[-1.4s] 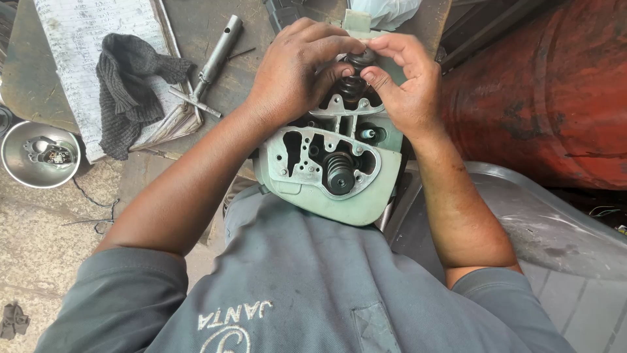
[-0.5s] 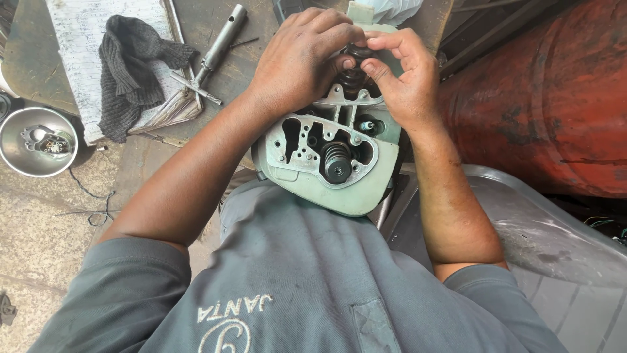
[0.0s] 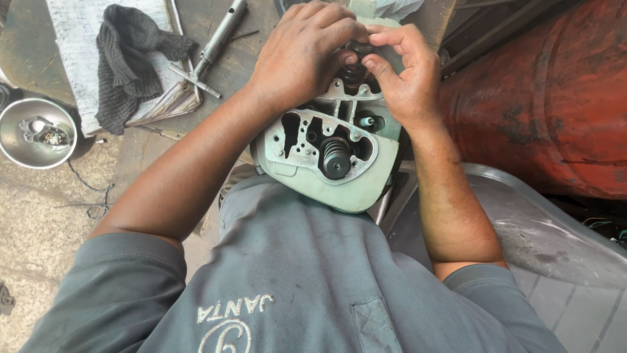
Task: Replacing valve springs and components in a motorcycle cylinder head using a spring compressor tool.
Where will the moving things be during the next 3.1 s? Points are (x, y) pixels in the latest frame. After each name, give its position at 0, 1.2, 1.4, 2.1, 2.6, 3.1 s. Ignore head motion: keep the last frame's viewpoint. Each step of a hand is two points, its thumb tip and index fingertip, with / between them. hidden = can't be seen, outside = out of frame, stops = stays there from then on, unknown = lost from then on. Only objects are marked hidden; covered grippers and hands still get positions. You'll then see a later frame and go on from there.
black valve spring with retainer: (357, 59) (357, 65) (356, 65) (358, 64) (364, 65) (369, 65)
left hand: (351, 62)/(362, 36) (357, 66)/(360, 42) (357, 66)/(363, 42) (357, 70)/(362, 44) (355, 71)/(370, 11) (374, 87)/(360, 46)
right hand: (362, 58)/(374, 41) (365, 60)/(375, 48) (364, 61)/(375, 46) (366, 67)/(376, 45) (385, 53)/(377, 41) (379, 58)/(385, 53)

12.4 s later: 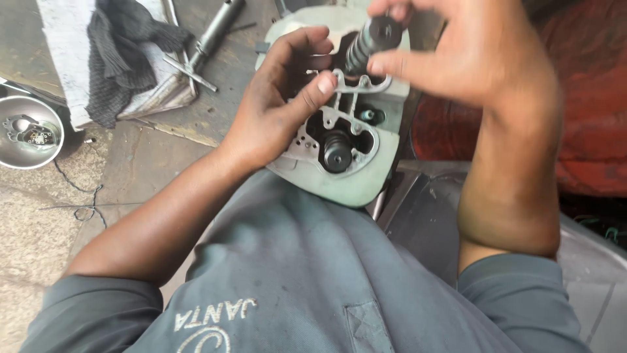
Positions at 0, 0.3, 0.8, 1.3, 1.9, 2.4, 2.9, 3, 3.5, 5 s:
black valve spring with retainer: (372, 42) (350, 77) (328, 85) (346, 76) (386, 5) (366, 39) (362, 47) (362, 44) (363, 52) (336, 58)
left hand: (330, 89)/(328, 45) (330, 80)/(343, 55) (322, 87)/(318, 57) (330, 75)/(337, 25) outside (344, 74)/(350, 0) (340, 69)/outside (336, 69)/(361, 10) (344, 67)/(365, 21) (330, 62)/(347, 35)
right hand: (378, 75)/(384, 25) (347, 98)/(342, 48) (319, 120)/(322, 64) (331, 103)/(355, 59) (387, 6)/outside (359, 41)/(378, 11) (353, 59)/(372, 36) (352, 60)/(370, 38) (356, 56)/(376, 38) (353, 61)/(367, 43)

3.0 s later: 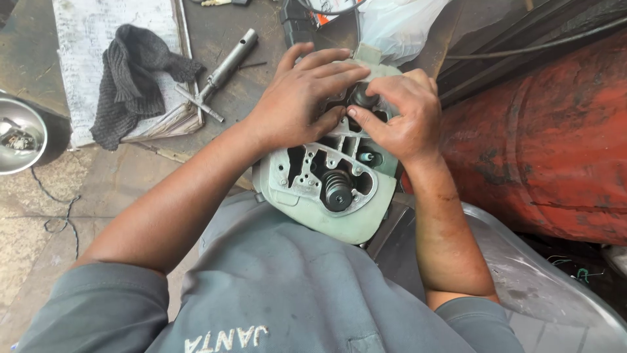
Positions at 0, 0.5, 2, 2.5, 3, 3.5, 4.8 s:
black valve spring with retainer: (362, 99) (362, 106) (337, 107) (352, 121) (358, 119) (360, 118) (359, 112)
left hand: (337, 117)/(364, 72) (343, 116)/(366, 80) (331, 110)/(350, 89) (334, 118)/(354, 96) (339, 117)/(356, 101) (343, 122)/(357, 104) (350, 127)/(363, 92)
right hand: (351, 111)/(369, 95) (355, 109)/(375, 96) (352, 111)/(366, 98) (352, 114)/(368, 101) (355, 131)/(370, 107) (354, 128)/(373, 106) (351, 132)/(367, 106)

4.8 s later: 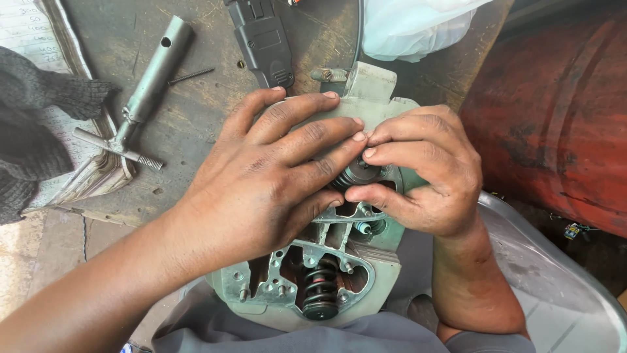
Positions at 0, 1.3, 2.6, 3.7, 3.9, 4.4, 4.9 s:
black valve spring with retainer: (357, 172) (361, 186) (362, 170) (388, 139) (377, 141) (378, 173) (390, 178)
left hand: (339, 206)/(363, 138) (326, 220)/(372, 149) (361, 153)/(403, 15) (371, 134)/(321, 90) (383, 131)/(347, 61) (370, 203)/(414, 174) (374, 206)/(424, 177)
right hand: (343, 199)/(372, 156) (353, 202)/(391, 172) (356, 218)/(401, 177) (382, 174)/(420, 127) (373, 165)/(402, 120) (379, 172)/(408, 126) (391, 178)/(411, 129)

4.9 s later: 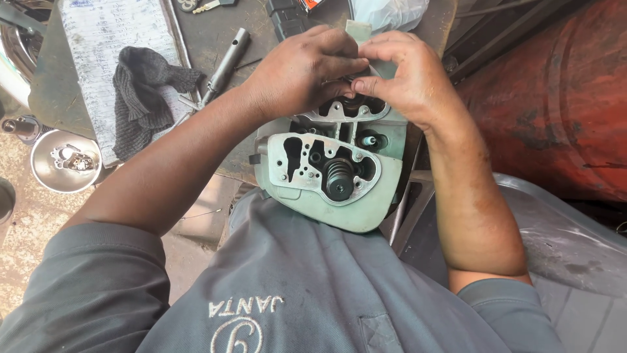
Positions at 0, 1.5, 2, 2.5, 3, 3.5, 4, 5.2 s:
black valve spring with retainer: (353, 80) hidden hidden (313, 108) (316, 121) stops
black valve spring with retainer: (339, 179) (335, 171) (346, 156) (369, 57) (354, 80) (353, 82) (354, 82) (348, 86)
right hand: (355, 87)/(358, 53) (340, 190)/(340, 179) (355, 171)/(363, 150) (388, 44)/(398, 33) (362, 74)/(365, 64) (367, 81)/(366, 72) (363, 84)/(364, 67) (360, 90)/(358, 67)

